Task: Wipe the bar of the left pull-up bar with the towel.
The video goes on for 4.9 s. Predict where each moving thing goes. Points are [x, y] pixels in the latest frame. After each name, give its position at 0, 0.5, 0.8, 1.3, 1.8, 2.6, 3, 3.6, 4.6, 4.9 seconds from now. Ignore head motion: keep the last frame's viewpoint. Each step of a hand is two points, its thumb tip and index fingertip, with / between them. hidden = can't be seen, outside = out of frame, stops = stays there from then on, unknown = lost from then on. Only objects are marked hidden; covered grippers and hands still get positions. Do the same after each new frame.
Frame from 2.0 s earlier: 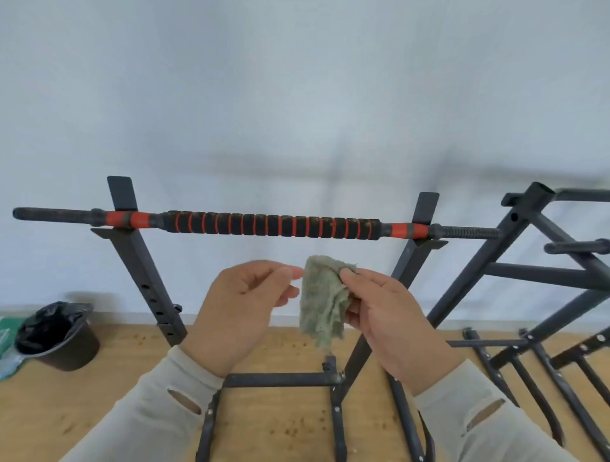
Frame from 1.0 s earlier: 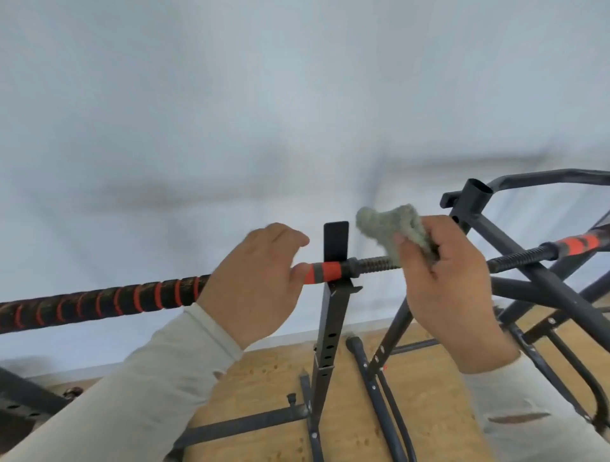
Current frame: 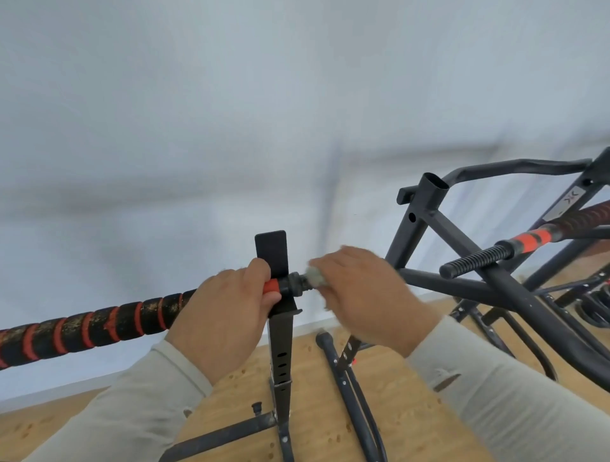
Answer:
gray-green towel: [315, 277] [346, 281] [341, 281] [354, 277] [368, 272] [387, 267] [343, 272] [304, 279] [296, 267] [189, 303]
left hand: [280, 290]/[266, 290] [281, 291]/[267, 291] [281, 291]/[267, 292] [281, 293]/[269, 291] [283, 286]/[270, 287] [279, 290]/[265, 296] [283, 292]/[270, 295] [284, 291]/[270, 294] [162, 278]/[158, 245] [88, 364]/[84, 303]
right hand: [319, 279]/[317, 278] [342, 298]/[334, 255] [348, 269]/[335, 263] [356, 254]/[375, 272] [369, 253]/[380, 269] [397, 250]/[398, 268] [348, 250]/[355, 272] [306, 266]/[318, 284] [306, 243]/[308, 263] [197, 293]/[197, 272]

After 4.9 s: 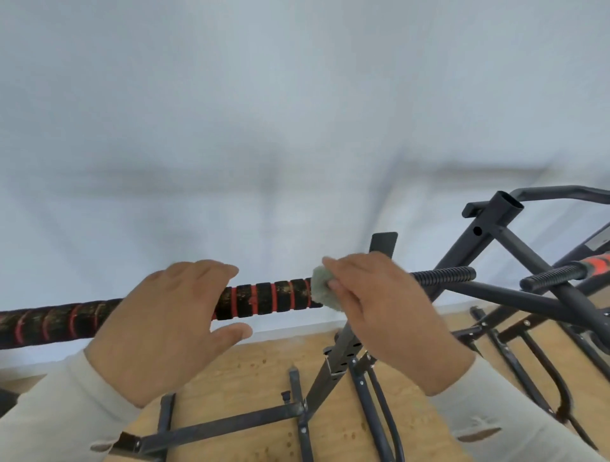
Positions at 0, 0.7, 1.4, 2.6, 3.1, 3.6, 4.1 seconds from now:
gray-green towel: [324, 288] [307, 291] [306, 286] [268, 294] [269, 287] [271, 285] [238, 282]
left hand: [248, 330]/[230, 278] [219, 304]/[220, 292] [219, 304]/[219, 288] [220, 306]/[211, 273] [151, 319]/[138, 306] stops
right hand: [337, 280]/[326, 262] [328, 294]/[317, 285] [331, 284]/[323, 286] [279, 283]/[278, 295] [281, 282]/[275, 273] [282, 284]/[278, 291] [245, 285]/[249, 306]

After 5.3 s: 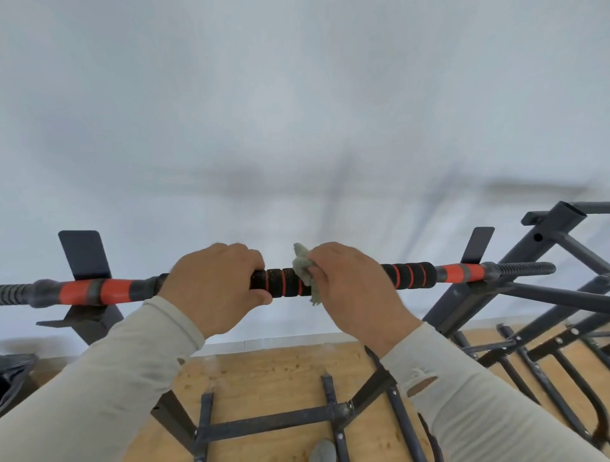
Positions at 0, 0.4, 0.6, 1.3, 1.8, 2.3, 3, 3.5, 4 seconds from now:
gray-green towel: [304, 269] [344, 261] [265, 263] [262, 267] [260, 269] [258, 267] [236, 269] [203, 282] [167, 279]
left hand: [275, 284]/[261, 272] [276, 284]/[262, 273] [273, 281]/[253, 279] [256, 275]/[254, 232] [219, 282]/[212, 274] [218, 282]/[211, 273] [214, 281]/[200, 250] [146, 289]/[139, 291] [146, 289]/[140, 291]
right hand: [314, 266]/[313, 273] [347, 256]/[352, 279] [282, 270]/[279, 284] [266, 279]/[261, 286] [268, 271]/[271, 276] [256, 262]/[267, 273] [241, 272]/[246, 277] [214, 271]/[215, 289] [178, 274]/[183, 282]

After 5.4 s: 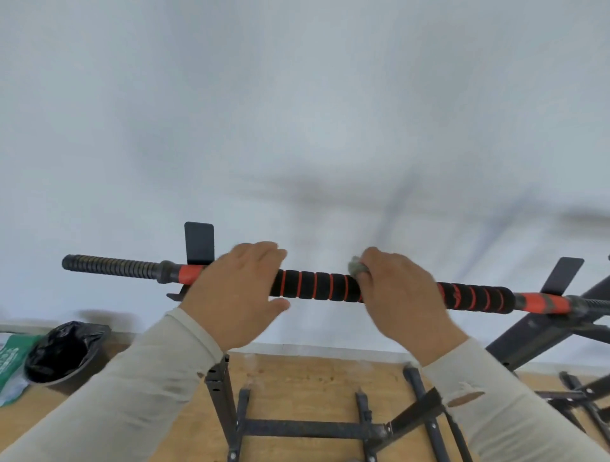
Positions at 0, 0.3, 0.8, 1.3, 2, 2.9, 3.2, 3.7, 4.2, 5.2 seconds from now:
gray-green towel: [356, 268] [293, 272] [411, 272] [406, 276] [385, 275] [327, 263] [254, 267] [247, 262] [182, 276] [199, 268]
left hand: [289, 296]/[284, 255] [294, 288]/[284, 283] [296, 286]/[288, 272] [295, 291]/[292, 276] [298, 294]/[295, 275] [257, 278]/[242, 274] [241, 293]/[234, 287] [156, 272]/[158, 269] [160, 266]/[160, 267] [144, 282]/[144, 249]
right hand: [361, 264]/[364, 273] [314, 287]/[306, 280] [422, 275]/[418, 277] [426, 288]/[412, 280] [405, 294]/[392, 286] [343, 274]/[329, 278] [264, 275]/[260, 282] [249, 260]/[249, 270] [184, 272]/[188, 280] [208, 257]/[202, 262]

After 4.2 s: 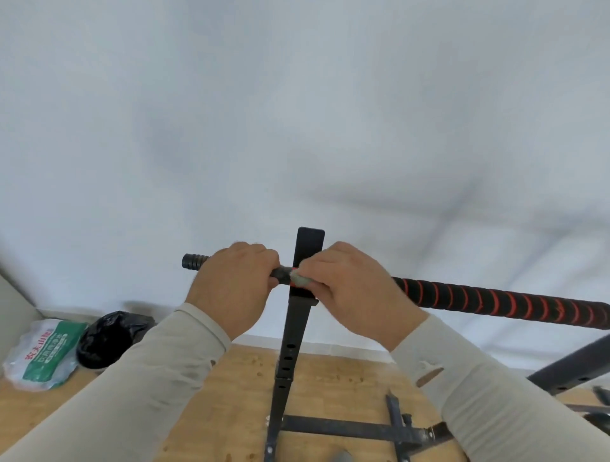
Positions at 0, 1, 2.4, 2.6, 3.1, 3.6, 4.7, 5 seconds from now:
gray-green towel: [300, 279] [320, 272] [253, 271] [188, 260] [255, 273] [235, 271] [222, 273] [210, 265]
left hand: [277, 269]/[275, 270] [259, 283]/[257, 251] [186, 267]/[190, 255] [188, 270]/[196, 260] [185, 260]/[190, 257] stops
right hand: [304, 276]/[303, 283] [329, 263]/[324, 267] [261, 263]/[266, 271] [192, 247]/[194, 259] [254, 253]/[264, 261] [236, 253]/[243, 263] [218, 253]/[225, 260] [218, 252]/[220, 255]

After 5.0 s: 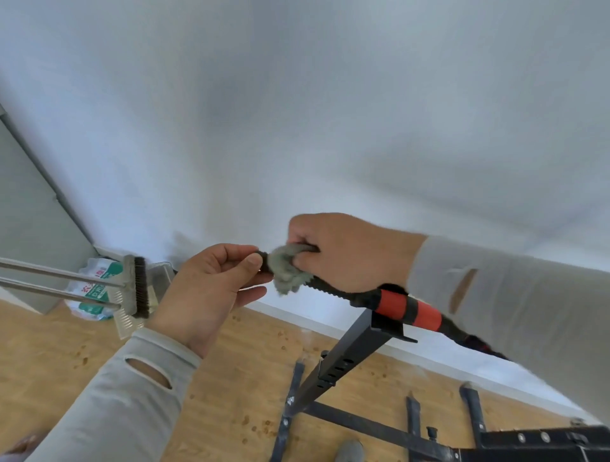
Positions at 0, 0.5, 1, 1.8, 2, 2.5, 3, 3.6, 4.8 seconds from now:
gray-green towel: [287, 267] [267, 256] [318, 298] [425, 313] [557, 362] outside outside outside outside
left hand: [256, 257]/[259, 254] [261, 250]/[268, 251] [268, 250]/[274, 254] [318, 242]/[308, 221] [599, 380]/[569, 314] outside outside outside/[538, 442] [447, 401]/[485, 430]
right hand: [297, 252]/[301, 258] [283, 246]/[277, 244] [333, 272]/[329, 277] [473, 285]/[462, 300] [585, 313]/[544, 337] outside outside outside outside

